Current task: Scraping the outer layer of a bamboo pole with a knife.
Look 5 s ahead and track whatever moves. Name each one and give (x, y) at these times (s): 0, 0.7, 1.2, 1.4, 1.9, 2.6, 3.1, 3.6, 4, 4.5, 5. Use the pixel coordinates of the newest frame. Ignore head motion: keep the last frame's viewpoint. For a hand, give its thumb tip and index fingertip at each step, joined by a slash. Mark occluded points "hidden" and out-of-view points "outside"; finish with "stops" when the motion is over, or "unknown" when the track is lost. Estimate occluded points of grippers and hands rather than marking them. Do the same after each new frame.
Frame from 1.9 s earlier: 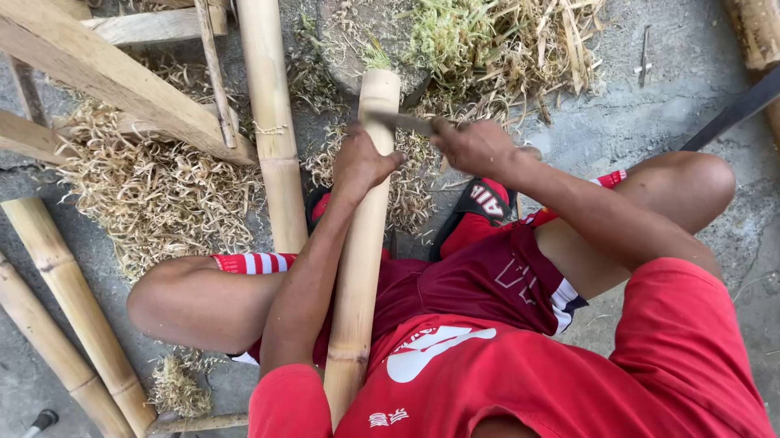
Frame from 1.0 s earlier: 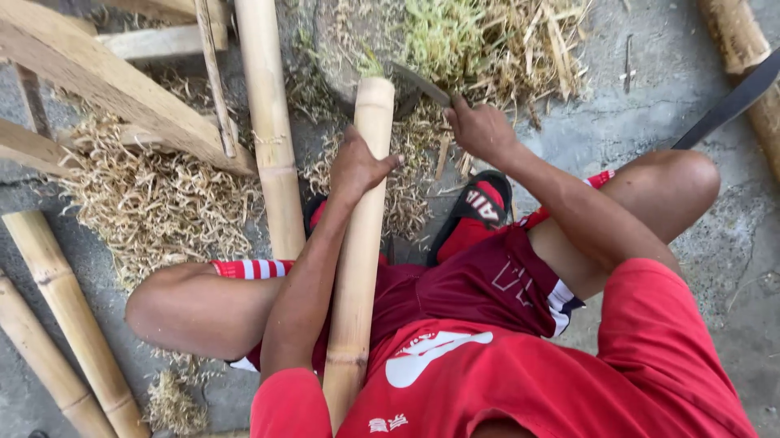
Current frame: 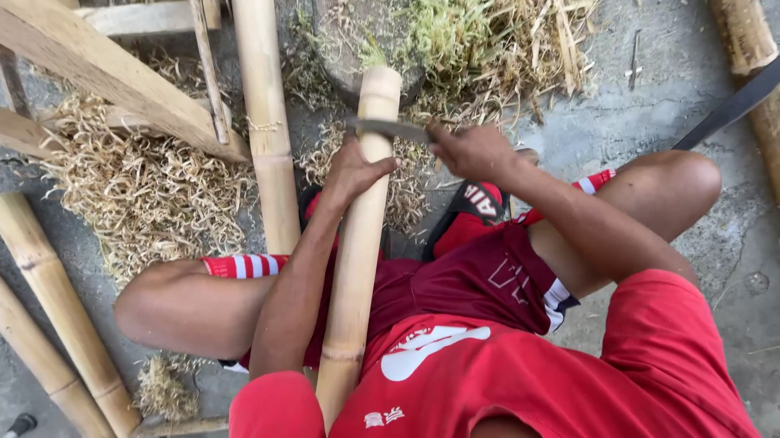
short bamboo pole with partly green skin: (358, 247) (213, 186) (142, 63) (109, 8) (154, 74) (131, 36) (240, 52) (269, 145) (202, 114) (176, 100) (223, 161)
long knife with wooden handle: (420, 134) (454, 136) (459, 79) (456, 69) (471, 62) (468, 67) (457, 68) (439, 65) (431, 70) (421, 50) (271, 139)
left hand: (394, 163)/(366, 134) outside unknown
right hand: (430, 150)/(430, 129) (425, 117)/(431, 119) (459, 87)/(450, 81) (441, 98)/(443, 77) (438, 83)/(459, 44) (441, 102)/(451, 74) (442, 93)/(443, 75) (435, 93)/(446, 54) (434, 98)/(430, 65) (431, 90)/(422, 79) (353, 194)/(344, 150)

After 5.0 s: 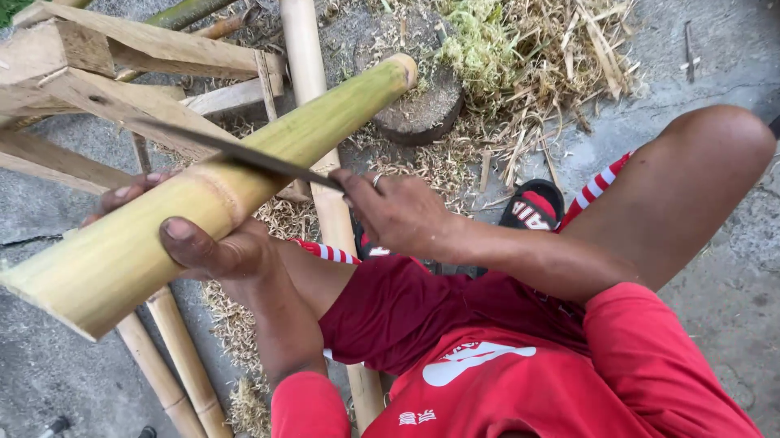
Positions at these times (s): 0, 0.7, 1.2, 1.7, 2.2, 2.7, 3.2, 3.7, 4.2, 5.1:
short bamboo pole with partly green skin: (232, 185) (246, 193) (241, 191) (253, 191) (257, 199) (245, 187) (237, 183) (241, 201) (243, 191) (249, 191)
long knife with wooden handle: (280, 167) (288, 183) (289, 190) (321, 168) (340, 158) (363, 115) (362, 100) (353, 130) (345, 138) (339, 147)
left hand: (166, 223)/(75, 212) (178, 244)/(74, 240) (179, 232)/(88, 228) (201, 228)/(107, 226) (194, 232)/(102, 223) (176, 229)/(79, 224) (166, 237)/(79, 222) (172, 236)/(76, 230) (175, 238)/(72, 230) (185, 248)/(76, 239)
right hand: (358, 202)/(341, 166) (374, 208)/(359, 178) (370, 214)/(355, 185) (385, 192)/(372, 167) (391, 188)/(381, 164) (397, 148)/(396, 139) (402, 152)/(401, 143) (401, 153)/(398, 145) (385, 175)/(383, 151) (389, 184)/(383, 168)

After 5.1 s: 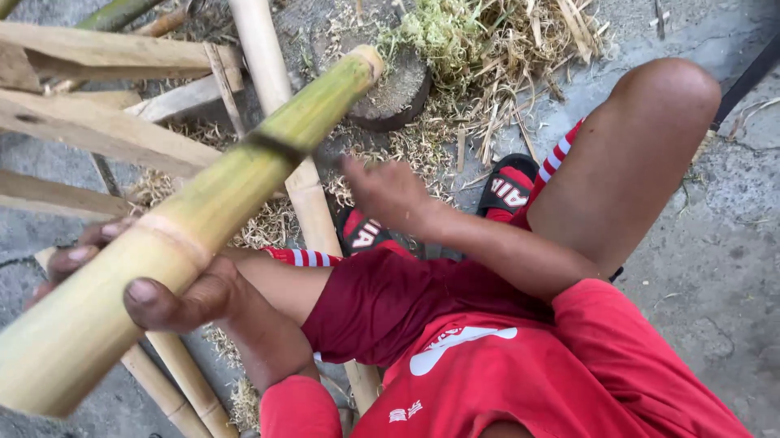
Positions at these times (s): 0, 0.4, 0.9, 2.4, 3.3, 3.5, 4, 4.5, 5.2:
short bamboo pole with partly green skin: (205, 217) (199, 212) (198, 223) (191, 223) (189, 219) (182, 215) (182, 216) (183, 208) (187, 222)
long knife with wooden handle: (305, 152) (275, 171) (337, 120) (321, 115) (295, 140) (345, 96) (336, 103) (332, 103) (323, 130)
left hand: (138, 289)/(29, 291) (129, 292)/(22, 293) (131, 279)/(28, 283) (101, 274)/(17, 276) (92, 269)/(11, 272) (93, 264)/(27, 261) (92, 269)/(29, 267) (71, 274)/(42, 245) (82, 266)/(25, 261)
right hand: (362, 184)/(354, 168) (357, 203)/(349, 184) (382, 151)/(377, 139) (369, 144)/(372, 140) (358, 155)/(358, 148) (385, 124)/(386, 125) (378, 130)/(383, 127) (370, 141)/(372, 125) (352, 152)/(361, 157)

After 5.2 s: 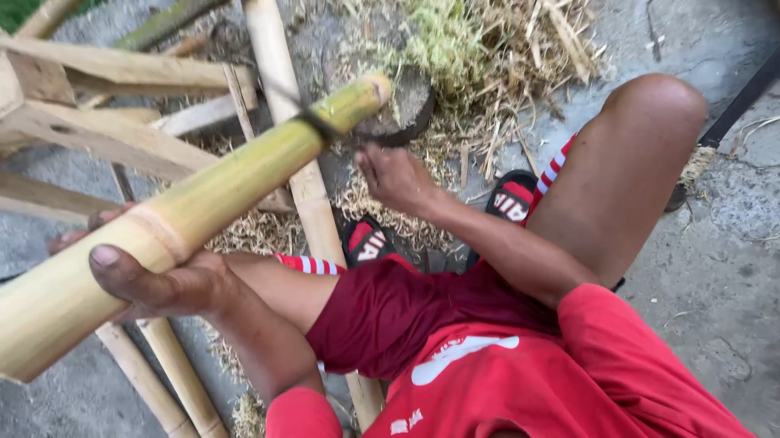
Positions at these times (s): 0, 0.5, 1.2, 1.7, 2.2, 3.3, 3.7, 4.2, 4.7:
long knife with wooden handle: (329, 130) (317, 139) (378, 90) (390, 90) (319, 133) (324, 129) (298, 152) (300, 148) (343, 124)
left hand: (98, 243)/(43, 239) (87, 238)/(39, 237) (79, 236)/(43, 230) (83, 243)/(43, 232) (89, 239)/(58, 236) (101, 244)/(36, 254) (89, 246)/(31, 245) (89, 240)/(35, 244) (85, 253)/(57, 229)
right hand: (356, 152)/(365, 158) (357, 154)/(364, 155) (390, 123)/(392, 135) (407, 114)/(408, 127) (355, 166)/(353, 157) (359, 155)/(367, 159) (353, 169)/(357, 165) (353, 165)/(361, 167) (375, 149)/(379, 155)

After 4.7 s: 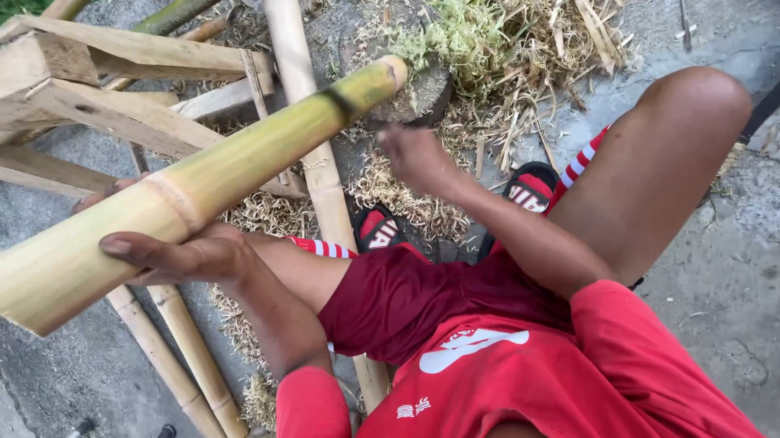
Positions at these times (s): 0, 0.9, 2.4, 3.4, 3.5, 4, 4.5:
short bamboo pole with partly green skin: (207, 185) (213, 193) (212, 189) (215, 183) (222, 183) (239, 194) (235, 192)
long knife with wooden handle: (356, 116) (278, 170) (343, 120) (312, 140) (271, 173) (340, 133) (320, 132)
left hand: (104, 234)/(78, 210) (139, 216)/(92, 218) (117, 227)/(76, 222) (126, 234)/(81, 225) (137, 243)/(84, 224) (192, 247)/(93, 254) (180, 242)/(93, 242)
right hand: (387, 141)/(391, 148) (339, 192)/(340, 183) (373, 147)/(378, 155) (355, 167)/(359, 165) (336, 196)/(342, 183) (381, 177)/(383, 168) (370, 180)/(372, 170)

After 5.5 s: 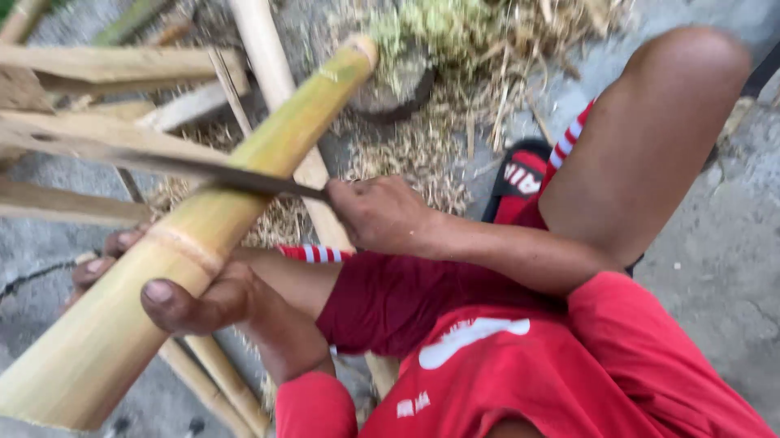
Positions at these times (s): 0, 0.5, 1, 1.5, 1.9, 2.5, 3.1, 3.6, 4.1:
short bamboo pole with partly green skin: (210, 221) (207, 218) (205, 216) (212, 223) (218, 218) (214, 214) (210, 205) (206, 214) (206, 224)
long knife with wooden handle: (268, 184) (296, 166) (305, 152) (334, 131) (375, 92) (389, 73) (373, 74) (375, 74) (347, 100)
left hand: (151, 284)/(61, 290) (143, 282)/(46, 289) (147, 282)/(45, 285) (157, 289)/(58, 287) (163, 288)/(63, 284) (163, 285)/(62, 283) (161, 277)/(56, 276) stops
right hand: (351, 203)/(348, 189) (360, 182)/(360, 167) (368, 181)/(368, 170) (376, 157)/(379, 150) (400, 130)/(401, 123) (409, 124)/(408, 116) (402, 119)/(404, 113) (405, 110)/(407, 104) (394, 117)/(400, 118)

